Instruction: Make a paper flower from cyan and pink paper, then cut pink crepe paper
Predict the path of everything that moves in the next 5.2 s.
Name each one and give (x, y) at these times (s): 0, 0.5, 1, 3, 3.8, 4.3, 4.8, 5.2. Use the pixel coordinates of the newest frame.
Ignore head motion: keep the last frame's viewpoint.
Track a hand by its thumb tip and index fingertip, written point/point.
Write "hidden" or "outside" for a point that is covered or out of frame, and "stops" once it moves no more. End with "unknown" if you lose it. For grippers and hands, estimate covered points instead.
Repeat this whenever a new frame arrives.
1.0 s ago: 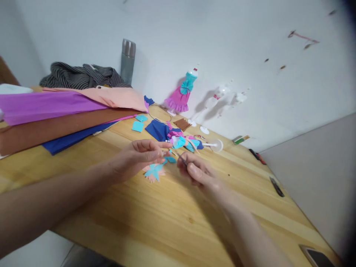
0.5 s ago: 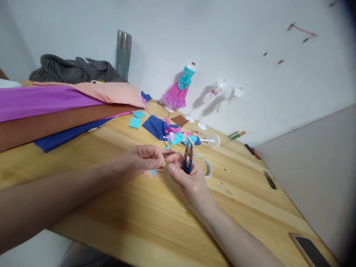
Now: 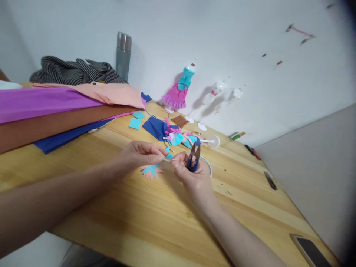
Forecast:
blue-handled thread snips: (194, 158) (195, 167) (185, 164) (185, 156) (174, 168) (169, 161) (166, 160) (165, 161)
small piece of double-sided tape: (168, 160) (170, 164) (165, 171) (163, 159) (161, 163) (162, 155) (161, 153) (162, 157)
left hand: (164, 158)/(163, 161) (158, 154)/(162, 153) (163, 172)/(160, 177) (163, 161)/(161, 166) (160, 167)/(155, 175) (161, 156)/(159, 162) (160, 153)/(158, 161) (160, 157)/(158, 166)
right hand: (171, 160)/(172, 167) (173, 165)/(176, 172) (166, 168)/(173, 176) (173, 159)/(169, 154) (169, 170)/(171, 173) (172, 161)/(167, 172) (167, 163)/(165, 175) (165, 164)/(163, 176)

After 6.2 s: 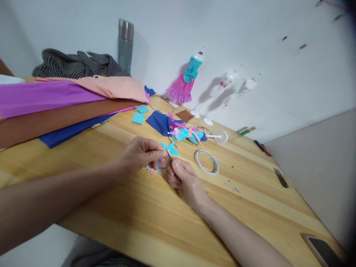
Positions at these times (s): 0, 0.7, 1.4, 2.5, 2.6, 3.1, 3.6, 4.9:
blue-handled thread snips: (170, 158) (185, 169) (183, 177) (183, 177) (183, 177) (186, 179) (188, 180) (199, 160)
small piece of double-sided tape: (167, 154) (166, 152) (172, 161) (179, 153) (179, 155) (172, 160) (169, 161) (178, 156)
left hand: (168, 155)/(164, 162) (166, 151)/(162, 160) (174, 165)/(174, 168) (169, 158)/(179, 153) (170, 158)/(181, 159) (169, 166)/(173, 170) (170, 161)/(172, 159) (163, 139)/(178, 153)
right hand: (172, 160)/(173, 178) (183, 171)/(189, 177) (185, 162)/(180, 161) (181, 159)/(183, 164) (180, 160)/(181, 161) (175, 164)/(169, 163) (196, 189)/(192, 181) (179, 157)/(183, 160)

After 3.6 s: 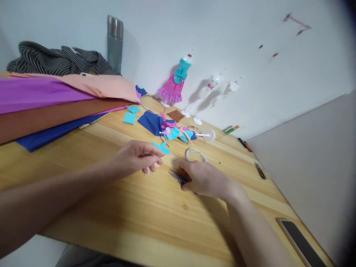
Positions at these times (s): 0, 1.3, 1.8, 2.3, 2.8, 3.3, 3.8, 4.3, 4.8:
blue-handled thread snips: (179, 178) (189, 158) (181, 169) (181, 167) (189, 156) (189, 154) (194, 157) (184, 169) (191, 153)
small piece of double-sided tape: (161, 160) (169, 155) stops
left hand: (161, 160)/(163, 158) (154, 139)/(169, 152) (150, 133)/(181, 155) (152, 137)/(178, 153) (150, 139)/(176, 157) unknown
right hand: (187, 186)/(183, 179) (170, 156)/(173, 158) (175, 161)/(168, 162) (175, 163)/(170, 164) (172, 158)/(174, 162) (172, 155)/(174, 160) (174, 155)/(172, 150) (173, 161)/(166, 162) (170, 156)/(171, 159)

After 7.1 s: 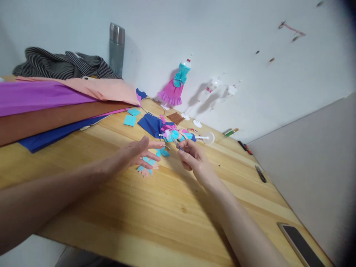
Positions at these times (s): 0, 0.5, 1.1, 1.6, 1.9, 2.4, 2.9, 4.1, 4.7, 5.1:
blue-handled thread snips: (180, 148) (183, 158) (183, 169) (184, 181) (185, 191) stops
small piece of double-sided tape: (164, 145) (163, 142) (167, 157) (167, 157) (170, 155) (170, 157) (166, 162) (159, 165) (153, 165) (155, 165)
left hand: (151, 134)/(165, 144) (148, 134)/(165, 144) (153, 141)/(167, 160) (150, 138)/(168, 159) (154, 138)/(172, 159) (153, 138)/(169, 160) (160, 159)/(162, 142) (147, 160)/(157, 138) (151, 162)/(160, 143) (153, 164)/(158, 142)
right hand: (176, 152)/(180, 151) (179, 161)/(182, 161) (174, 165)/(173, 161) (171, 158)/(170, 165) (171, 156)/(173, 163) (172, 158)/(175, 164) (165, 161)/(167, 166) (160, 164)/(158, 167) (156, 165)/(157, 172) (156, 167)/(159, 173)

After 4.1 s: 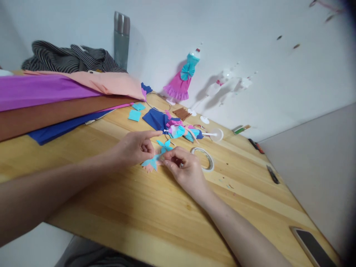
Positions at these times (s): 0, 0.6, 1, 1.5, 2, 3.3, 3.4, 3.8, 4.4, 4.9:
left hand: (151, 155)/(162, 134) (156, 158)/(166, 139) (158, 159)/(164, 138) (148, 136)/(151, 123) (148, 129)/(152, 124) (149, 143)/(155, 145) (149, 142)/(155, 142) (145, 151)/(156, 134) (149, 155)/(159, 137) (145, 154)/(155, 140)
right hand: (165, 160)/(163, 163) (161, 161)/(161, 168) (161, 162)/(164, 169) (163, 159)/(163, 165) (154, 155)/(155, 161) (152, 157)/(152, 163) (152, 157)/(153, 163) (153, 158)/(153, 160) stops

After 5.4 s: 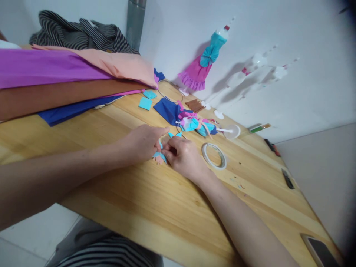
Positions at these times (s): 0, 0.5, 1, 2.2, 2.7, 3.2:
left hand: (163, 148)/(167, 140) (160, 147)/(172, 134) (156, 143)/(168, 131) (153, 149)/(153, 159) (154, 153)/(153, 164) (154, 154)/(151, 163)

